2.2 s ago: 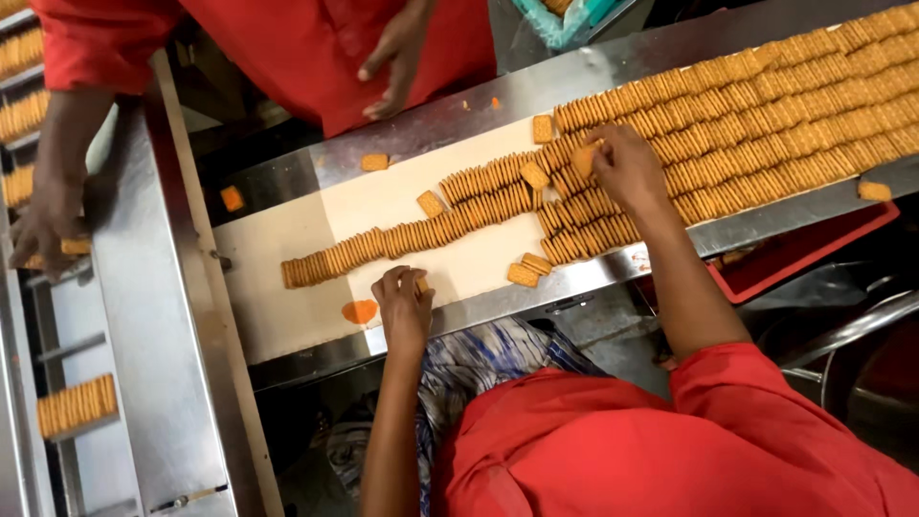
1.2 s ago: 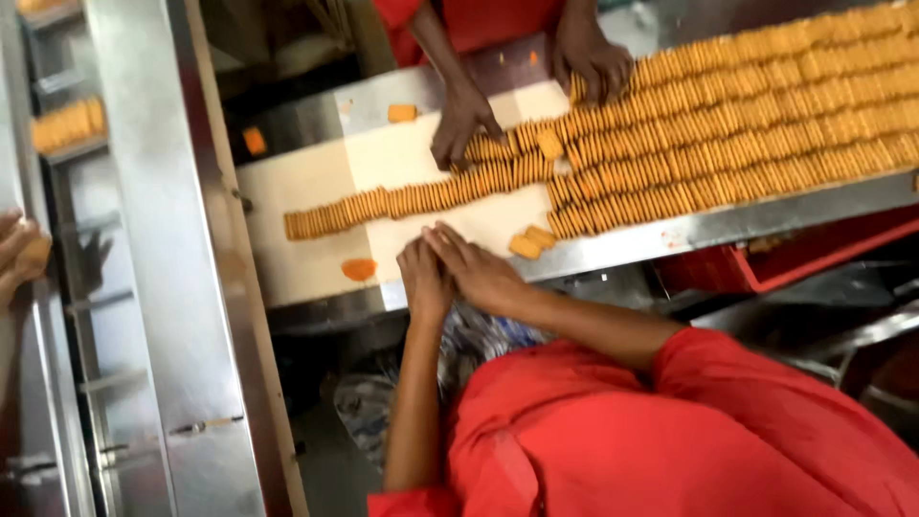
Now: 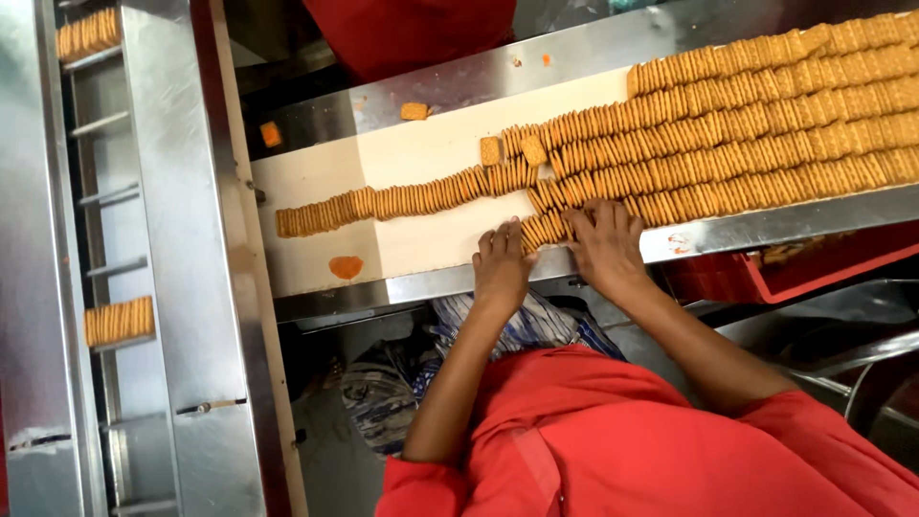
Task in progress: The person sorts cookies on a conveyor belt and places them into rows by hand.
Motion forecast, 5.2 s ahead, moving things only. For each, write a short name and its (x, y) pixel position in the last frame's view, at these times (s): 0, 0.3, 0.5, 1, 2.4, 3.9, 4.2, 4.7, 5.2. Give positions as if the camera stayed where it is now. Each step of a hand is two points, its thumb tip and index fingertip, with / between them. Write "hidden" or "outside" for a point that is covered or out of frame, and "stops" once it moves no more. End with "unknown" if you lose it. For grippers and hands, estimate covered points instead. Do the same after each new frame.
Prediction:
stack of golden cookies: (537, 233) (534, 230) (537, 234) (532, 244) (107, 405) (110, 391) stops
stack of golden cookies: (582, 221) (577, 218) (577, 226) (573, 236) (87, 330) (99, 315) stops
stack of golden cookies: hidden hidden hidden hidden hidden (493, 215) (449, 200) (126, 457) (125, 471)
stack of golden cookies: hidden hidden hidden hidden hidden (528, 206) (481, 192) (85, 247) (44, 248)
left hand: (537, 262)/(514, 218) (524, 267)/(513, 217) (533, 279)/(517, 226) (517, 268)/(517, 231) (96, 427)/(80, 383) (506, 241)/(476, 203) (458, 231)/(426, 191) (126, 480)/(66, 465) (113, 481)/(119, 467)
right hand: (572, 245)/(568, 209) (567, 241)/(561, 204) (565, 248)/(559, 211) (563, 266)/(559, 228) (72, 303)/(43, 302) (519, 237)/(512, 198) (458, 234)/(451, 187) (96, 281)/(50, 249) (47, 277)/(16, 238)

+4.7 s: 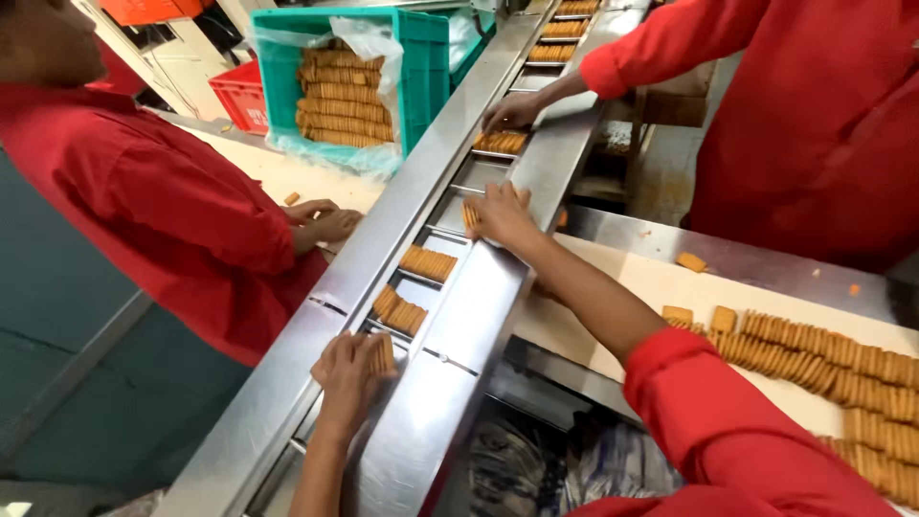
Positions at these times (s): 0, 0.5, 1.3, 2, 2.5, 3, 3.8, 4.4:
stack of golden cookies: (376, 355) (360, 364) (365, 380) (381, 353) (381, 353) (381, 353) hidden hidden
stack of golden cookies: (477, 217) (446, 203) (464, 208) (464, 208) (464, 208) (464, 208) hidden hidden
stack of golden cookies: hidden hidden (826, 447) (826, 447) (755, 401) (432, 446) (313, 483) hidden
stack of golden cookies: hidden hidden (900, 487) (900, 487) (843, 432) (487, 395) (353, 409) hidden
left hand: (400, 369)/(387, 332) (387, 364)/(388, 358) (402, 342)/(407, 323) (791, 455)/(797, 400) (787, 442)/(786, 395) (489, 447)/(452, 409) (439, 448)/(439, 418) (854, 496)/(893, 470)
right hand: (469, 239)/(464, 206) (438, 218)/(441, 189) (699, 324)/(718, 284) (850, 484)/(883, 445) (791, 448)/(807, 401) (489, 415)/(457, 384) (509, 358)/(484, 335) outside

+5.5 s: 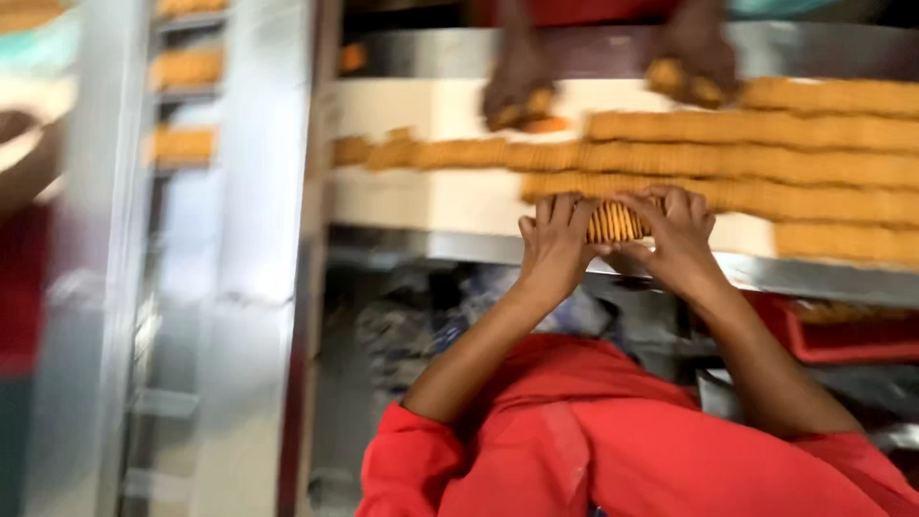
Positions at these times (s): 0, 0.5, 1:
stack of golden cookies: (600, 221) (198, 426) (199, 432)
stack of golden cookies: (653, 217) (220, 318) (147, 156)
left hand: (606, 255)/(596, 203) (237, 410)/(180, 399) (241, 418)/(194, 406)
right hand: (617, 255)/(615, 204) (240, 333)/(195, 306) (201, 175)/(156, 127)

